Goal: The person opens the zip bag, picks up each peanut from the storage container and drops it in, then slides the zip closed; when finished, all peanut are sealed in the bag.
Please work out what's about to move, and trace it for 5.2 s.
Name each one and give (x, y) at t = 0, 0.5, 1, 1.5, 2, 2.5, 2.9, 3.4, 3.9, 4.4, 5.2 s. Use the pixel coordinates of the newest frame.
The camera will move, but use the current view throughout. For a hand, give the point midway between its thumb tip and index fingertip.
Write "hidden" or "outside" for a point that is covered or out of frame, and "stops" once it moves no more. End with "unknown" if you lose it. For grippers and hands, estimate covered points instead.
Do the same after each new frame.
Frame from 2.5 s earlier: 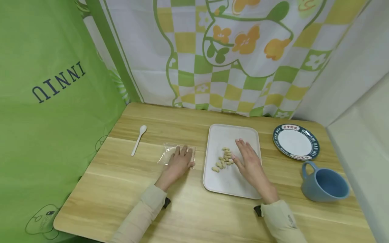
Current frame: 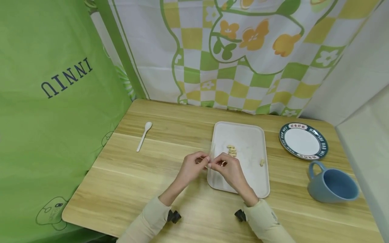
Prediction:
peanut in shell: (262, 163) (262, 163) (262, 163) (262, 163) (262, 163) (262, 163) (262, 163) (262, 163) (262, 163) (257, 160) (251, 155)
left hand: (213, 157) (212, 157) (212, 161) (208, 165) (208, 165) (213, 166) (213, 162) (217, 163) (213, 161) (205, 156) (206, 157)
right hand: (213, 164) (213, 162) (214, 162) (221, 158) (222, 159) (213, 165) (213, 163) (214, 164) (220, 157) (263, 156) (253, 153)

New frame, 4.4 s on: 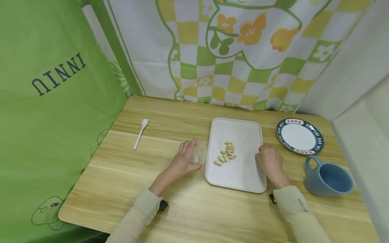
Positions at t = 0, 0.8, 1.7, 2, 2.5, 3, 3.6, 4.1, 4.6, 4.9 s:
peanut in shell: (255, 155) (248, 151) (209, 152) (206, 152) hidden hidden hidden hidden hidden hidden
peanut in shell: (228, 142) (228, 142) (228, 142) (228, 142) (228, 142) (228, 142) (228, 143) (228, 142) (222, 138) (214, 142)
right hand: (260, 152) (251, 149) (211, 149) (208, 151) (224, 136) (233, 140) (231, 143) (231, 142) (226, 138) (218, 143)

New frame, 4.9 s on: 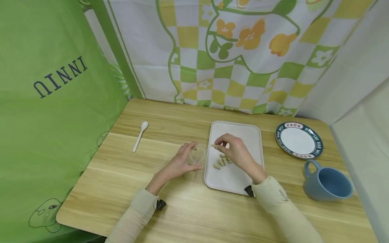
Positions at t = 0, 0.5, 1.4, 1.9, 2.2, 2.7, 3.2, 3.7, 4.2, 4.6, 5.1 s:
peanut in shell: (213, 145) (204, 152) hidden hidden hidden hidden hidden hidden hidden hidden hidden
peanut in shell: hidden hidden hidden hidden (226, 156) (225, 155) (224, 150) (217, 145) (205, 152) (202, 155) hidden
right hand: (217, 146) (208, 152) (222, 144) (233, 152) (228, 155) (227, 155) (227, 151) (219, 145) (208, 152) (205, 155) (213, 147)

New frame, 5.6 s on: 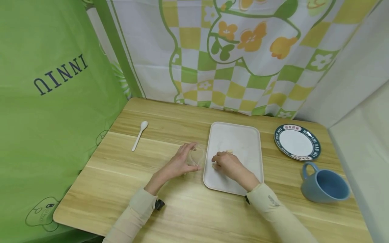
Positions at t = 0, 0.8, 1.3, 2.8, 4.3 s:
peanut in shell: (215, 167) (213, 165) (213, 151) hidden hidden
right hand: (216, 164) (214, 165) (214, 149) (219, 143) (235, 161)

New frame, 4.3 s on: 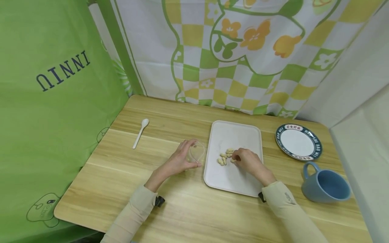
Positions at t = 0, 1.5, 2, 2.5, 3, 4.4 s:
peanut in shell: (233, 161) (201, 151) hidden hidden hidden hidden
peanut in shell: (230, 150) hidden hidden (232, 150) (232, 150) (209, 148)
right hand: (236, 160) (206, 153) (213, 144) (234, 149) (234, 150) (213, 149)

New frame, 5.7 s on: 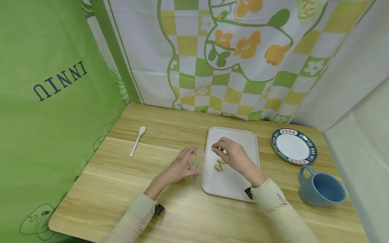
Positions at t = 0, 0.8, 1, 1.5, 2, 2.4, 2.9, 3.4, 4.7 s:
peanut in shell: hidden (227, 158) (227, 158) (226, 158) (225, 154) (219, 151) (208, 152) (202, 158) hidden
right hand: (214, 150) (229, 158) (230, 158) (229, 158) (229, 153) (224, 150) (214, 152) (207, 157) (229, 158)

